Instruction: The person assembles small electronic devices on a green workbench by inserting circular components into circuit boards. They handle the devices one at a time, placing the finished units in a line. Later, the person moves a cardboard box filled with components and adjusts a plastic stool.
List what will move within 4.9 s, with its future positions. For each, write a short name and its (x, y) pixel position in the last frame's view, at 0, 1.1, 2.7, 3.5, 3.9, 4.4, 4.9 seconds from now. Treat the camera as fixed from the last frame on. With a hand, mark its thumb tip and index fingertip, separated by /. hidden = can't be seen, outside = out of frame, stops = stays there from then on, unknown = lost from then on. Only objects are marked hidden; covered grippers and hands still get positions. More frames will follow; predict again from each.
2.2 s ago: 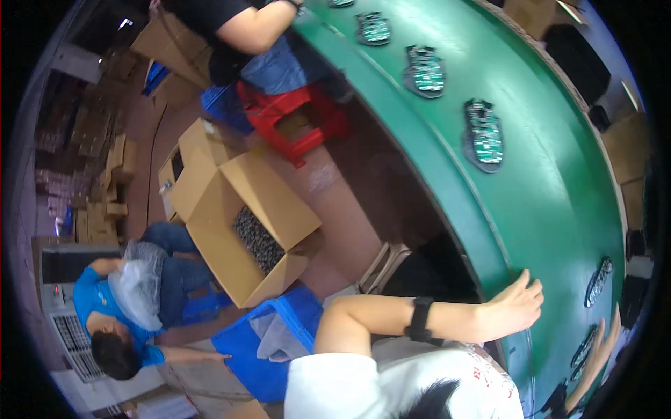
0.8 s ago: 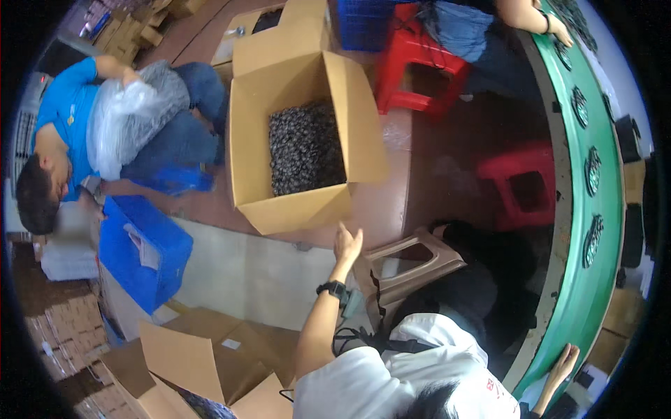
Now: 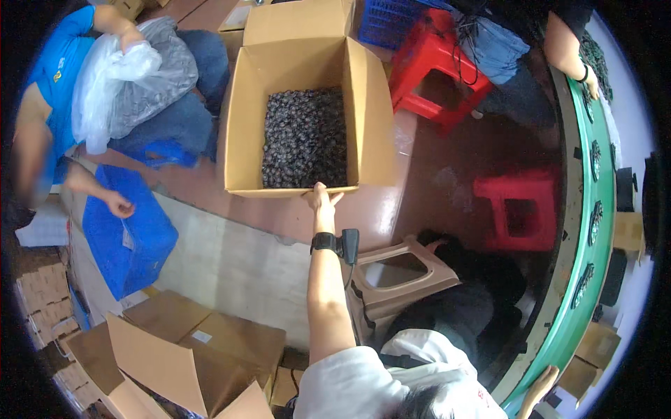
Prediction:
open cardboard box of black components: (302, 120) (329, 122) (320, 127) (320, 127) (320, 127) (320, 130) (323, 125)
left hand: (325, 180)/(318, 184) (399, 198)/(394, 204) (329, 335)/(329, 326) (316, 339)/(325, 323) (288, 311)/(284, 301) (287, 228)/(268, 233) (277, 224)/(276, 226)
right hand: (550, 371)/(552, 370) (543, 361)/(545, 362) (562, 329)/(566, 325) (562, 327)/(563, 325) (558, 335)/(562, 329) (574, 310)/(581, 298) (404, 183)/(428, 167)

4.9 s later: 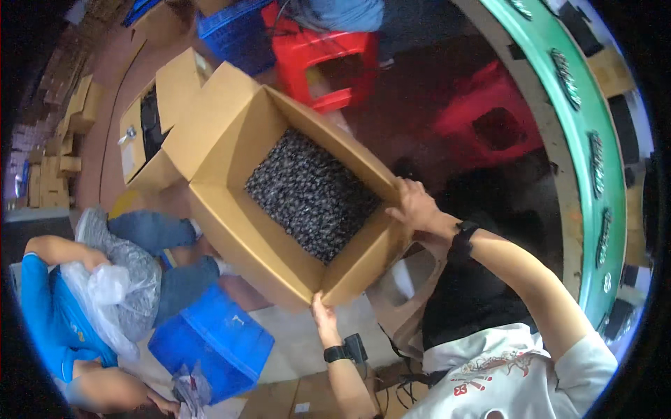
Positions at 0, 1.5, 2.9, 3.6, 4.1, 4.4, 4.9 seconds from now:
open cardboard box of black components: (299, 194) (324, 271) (316, 235) (317, 239) (305, 221) (319, 203) (341, 190)
left hand: (318, 289)/(319, 288) outside outside (258, 352)/(253, 340) (263, 323)/(265, 324) (268, 290)/(270, 290) (286, 261)/(277, 255)
right hand: (387, 211)/(401, 179) (393, 298)/(392, 298) outside (416, 279)/(416, 276) (448, 161)/(444, 138) (436, 161)/(431, 153) (447, 230)/(442, 220)

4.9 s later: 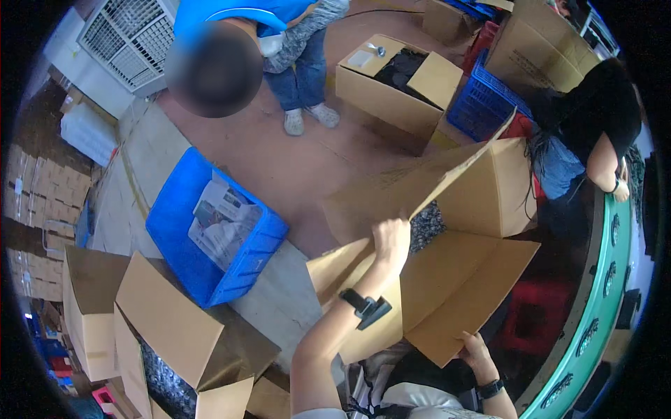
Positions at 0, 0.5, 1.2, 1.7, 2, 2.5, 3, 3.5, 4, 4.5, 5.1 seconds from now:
open cardboard box of black components: (428, 246) (436, 228) (402, 215) (402, 215) (402, 215) (402, 215) (402, 215) (402, 215) (402, 215) (394, 217) (394, 200)
beige plastic stool: hidden hidden (384, 348) (384, 348) (383, 340) (363, 356) (328, 371) (373, 375) (387, 373) (409, 362) (406, 342)
left hand: (399, 226)/(398, 217) (379, 187)/(383, 171) (356, 328)/(367, 317) (390, 361)/(405, 342) (379, 363)/(401, 340) (356, 389)/(364, 372) outside/(318, 404) (320, 418)/(311, 399) (337, 402)/(326, 386) (376, 293)/(373, 298) (350, 260)/(347, 261)
right hand: (461, 331)/(459, 326) (467, 305)/(464, 296) (489, 310)/(487, 297) (540, 393)/(549, 376) (531, 386)/(542, 369) (516, 412)/(512, 407) (465, 382)/(471, 370) (406, 383)/(400, 388) (419, 379)/(407, 389) (449, 374)/(438, 377) (458, 363)/(448, 364)

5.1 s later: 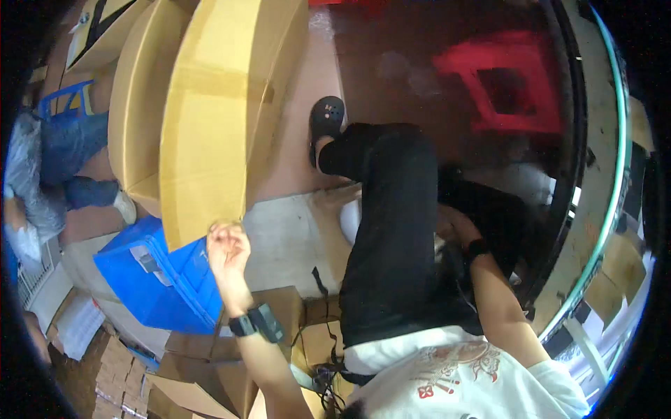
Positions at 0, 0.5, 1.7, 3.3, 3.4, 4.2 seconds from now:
open cardboard box of black components: (204, 110) (184, 102) (189, 79) (199, 163) stops
beige plastic stool: (362, 225) (356, 233) (381, 220) (400, 156) (401, 155) (389, 261)
left hand: (215, 226)/(212, 232) (203, 197)/(204, 202) (195, 210)/(204, 195) (292, 143)/(280, 138) (291, 146)/(288, 141) (305, 286)/(317, 277)
right hand: (442, 208)/(433, 210) (446, 224)/(447, 208) (421, 206)/(413, 214) (497, 96)/(500, 98) (497, 95)/(499, 98) (468, 246)/(472, 249)

